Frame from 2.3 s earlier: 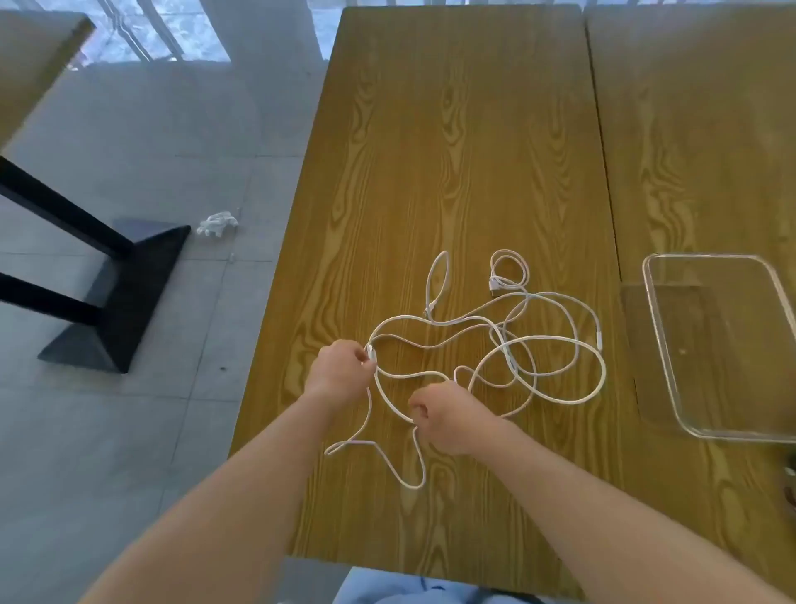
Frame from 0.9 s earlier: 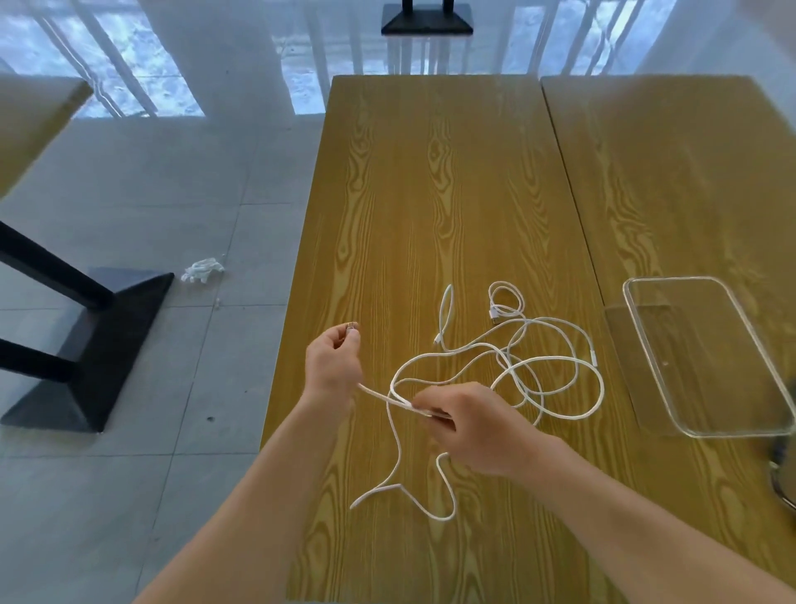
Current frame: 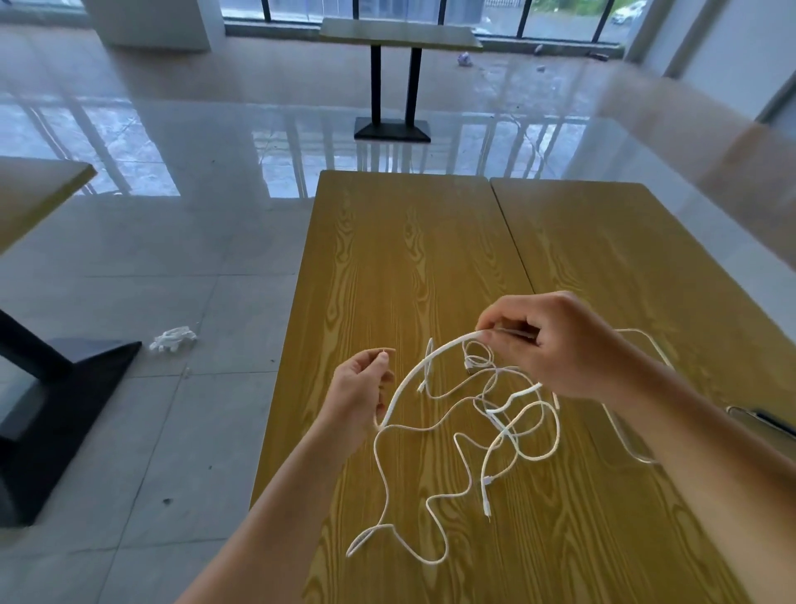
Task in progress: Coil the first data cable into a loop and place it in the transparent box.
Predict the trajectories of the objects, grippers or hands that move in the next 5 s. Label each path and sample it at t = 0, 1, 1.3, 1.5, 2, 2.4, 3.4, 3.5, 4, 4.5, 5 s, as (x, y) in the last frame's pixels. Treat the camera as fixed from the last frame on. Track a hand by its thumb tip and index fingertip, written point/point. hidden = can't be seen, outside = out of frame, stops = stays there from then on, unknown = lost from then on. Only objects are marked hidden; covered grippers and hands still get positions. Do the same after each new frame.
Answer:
thick white data cable: (504, 392) (583, 369) (573, 335) (566, 349) (542, 376) (528, 345) (547, 336) (542, 341) (514, 311) (505, 284) (447, 294)
left hand: (384, 356)/(397, 358) (493, 327)/(527, 336) (450, 305)/(488, 296) (438, 293)/(472, 282) (405, 290)/(429, 289) (388, 262)/(414, 271) (560, 299)/(574, 320) (561, 303)/(576, 333) (511, 278)/(534, 283) (478, 244)/(505, 228) (376, 253)/(399, 247)
right hand: (485, 334)/(480, 343) (561, 290)/(567, 293) (582, 290)/(570, 290) (550, 323)/(539, 329) (532, 364)/(523, 377) (556, 342)/(535, 350) (556, 278)/(552, 289) (559, 287)/(556, 291) (597, 236)/(591, 245) (544, 287)/(539, 292) (547, 316)/(520, 316)

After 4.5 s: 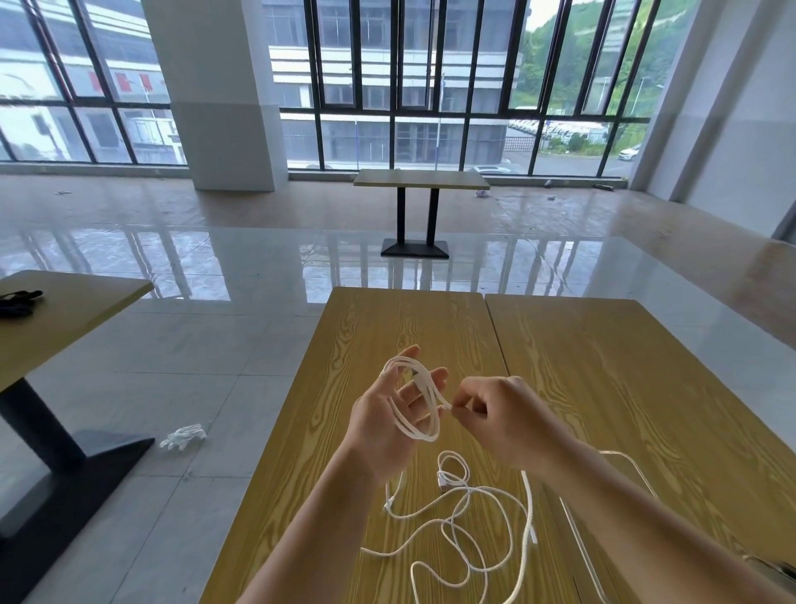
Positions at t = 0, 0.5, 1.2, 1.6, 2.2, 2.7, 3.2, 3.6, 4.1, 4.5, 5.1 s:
thick white data cable: (420, 401) (372, 407) (433, 421) (440, 449) (390, 388) (390, 386) (377, 402) (425, 403) (443, 424) (415, 426) (416, 387)
left hand: (398, 365)/(423, 352) (324, 368)/(344, 364) (432, 354)/(473, 382) (471, 417)/(485, 425) (373, 350)/(403, 348) (356, 345)/(382, 346) (352, 343)/(381, 355) (418, 342)/(455, 377) (471, 383)/(485, 401) (439, 389)/(458, 398) (401, 349)/(422, 341)
right hand: (452, 405)/(451, 409) (444, 433)/(425, 431) (431, 381)/(432, 390) (436, 409)/(442, 408) (486, 375)/(469, 374) (449, 411)/(436, 412) (443, 400)/(432, 404) (448, 358)/(441, 363) (450, 369)/(456, 375) (490, 362)/(483, 363) (468, 409)/(458, 415)

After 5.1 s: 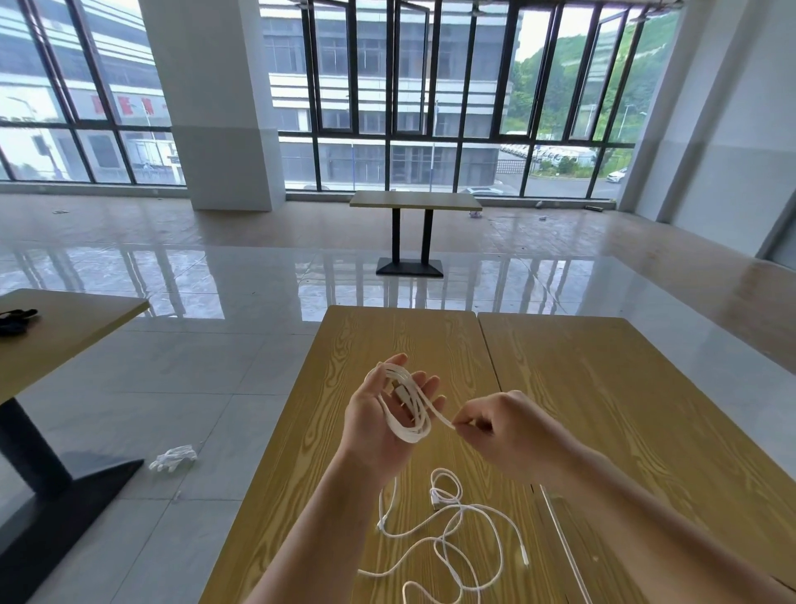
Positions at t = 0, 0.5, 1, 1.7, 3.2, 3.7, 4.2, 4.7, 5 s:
thick white data cable: (407, 402) (380, 411) (427, 426) (448, 444) (460, 438) (448, 435) (456, 429) (452, 430) (449, 433)
left hand: (393, 366)/(413, 358) (357, 372)/(382, 373) (421, 365)/(458, 396) (455, 374)/(508, 421) (471, 415)/(473, 397) (439, 397)/(457, 395) (445, 390)/(469, 392) (443, 391)/(464, 393) (440, 395)/(463, 392)
right hand: (456, 423)/(448, 430) (451, 435)/(433, 434) (437, 404)/(425, 399) (442, 413)/(442, 409) (455, 414)/(444, 410) (473, 396)/(464, 394) (484, 401)/(479, 403) (474, 401)/(467, 399) (468, 417)/(463, 416)

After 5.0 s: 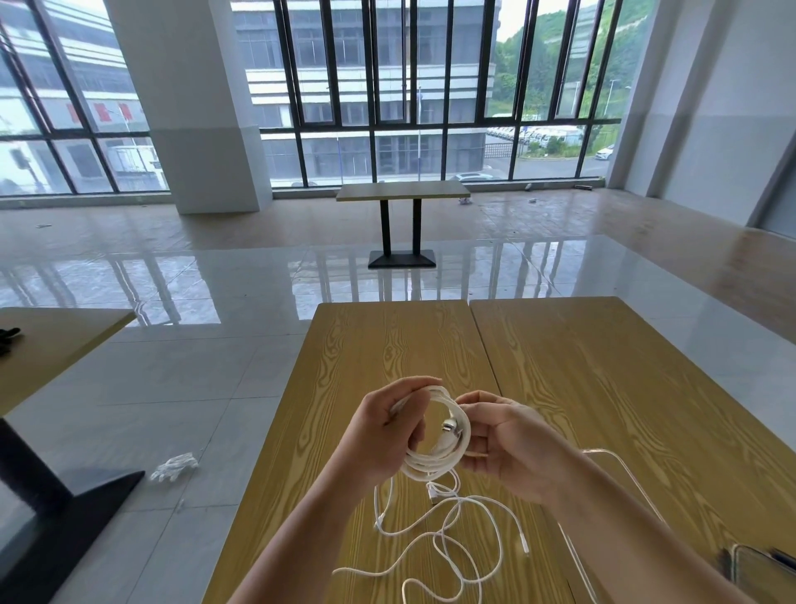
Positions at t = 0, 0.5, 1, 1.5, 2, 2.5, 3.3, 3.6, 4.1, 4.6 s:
thick white data cable: (433, 431) (432, 431) (432, 440) (458, 423) (500, 438) (548, 454) (592, 498) (595, 501) (589, 509) (590, 506)
left hand: (422, 392)/(445, 387) (417, 389)/(433, 389) (429, 396)/(443, 396) (451, 387)/(458, 385) (496, 392)/(507, 393) (545, 421)/(549, 417) (580, 491)/(575, 469) (581, 487)/(585, 473) (575, 489)/(576, 476) (588, 490)/(581, 481)
right hand: (451, 413)/(446, 413) (430, 445)/(425, 404) (439, 450)/(436, 445) (481, 469)/(470, 449) (523, 446)/(527, 418) (578, 458)/(575, 436) (633, 501)/(630, 488) (629, 508)/(630, 500) (614, 515)/(618, 513) (609, 516)/(614, 513)

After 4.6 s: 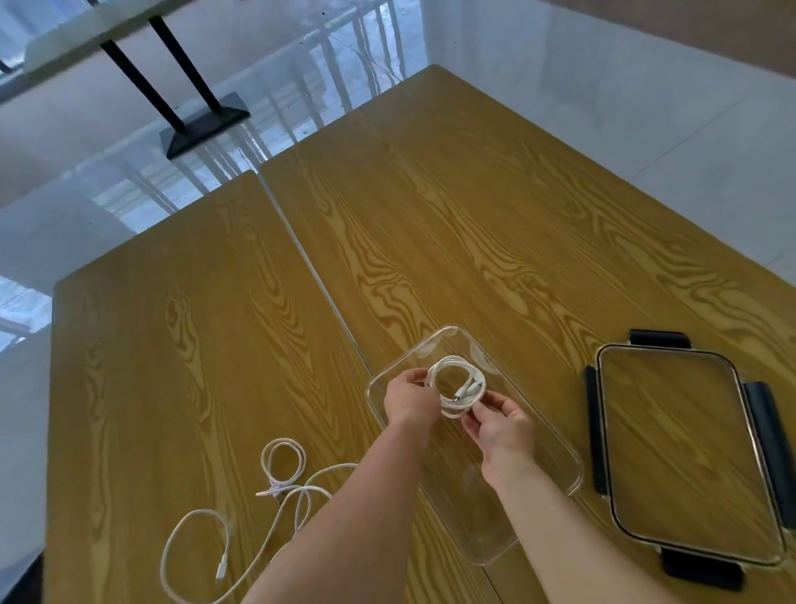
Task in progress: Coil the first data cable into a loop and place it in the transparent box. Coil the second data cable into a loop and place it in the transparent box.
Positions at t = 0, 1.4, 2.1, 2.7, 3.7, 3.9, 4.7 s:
long thin white data cable: (295, 529) (295, 529) (295, 529) (295, 529) (295, 529) (295, 529) outside
left hand: (441, 384)/(432, 373) (424, 376)/(429, 372) (297, 477)/(312, 469) outside outside outside outside
right hand: (469, 404)/(474, 396) (484, 405)/(482, 400) (470, 421)/(453, 417) (370, 513)/(351, 523) outside outside outside

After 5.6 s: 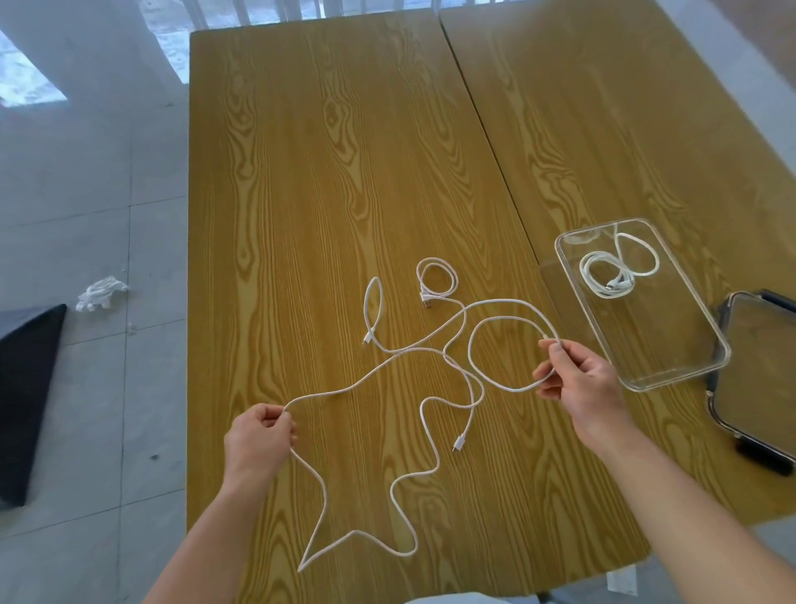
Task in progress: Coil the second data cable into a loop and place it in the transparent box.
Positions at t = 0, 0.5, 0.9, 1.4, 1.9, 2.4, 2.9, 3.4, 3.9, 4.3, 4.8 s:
short white data cable: (491, 324) (495, 325) (486, 334) (526, 368) (561, 397) (602, 394) (605, 425) (499, 439) (535, 435) (498, 428) (467, 410)
long thin white data cable: (392, 430) (419, 439) stops
left hand: (284, 415)/(291, 413) (346, 370)/(335, 352) (390, 309)/(399, 309) (505, 359)/(511, 359) (482, 325)/(491, 319) (470, 271)/(490, 271) (489, 265)/(516, 287) (465, 263)/(506, 286) (378, 274)/(418, 291) (397, 307)/(440, 312) (406, 295)/(452, 316)
right hand: (553, 344)/(537, 345) (567, 337)/(549, 334) (550, 361)/(539, 353) (540, 317)/(520, 327) (569, 318)/(540, 327) (619, 320)/(570, 317) (475, 392)/(481, 430) (479, 419)/(471, 418) (482, 323)/(476, 351) (472, 347)/(427, 343) (443, 385)/(431, 394)

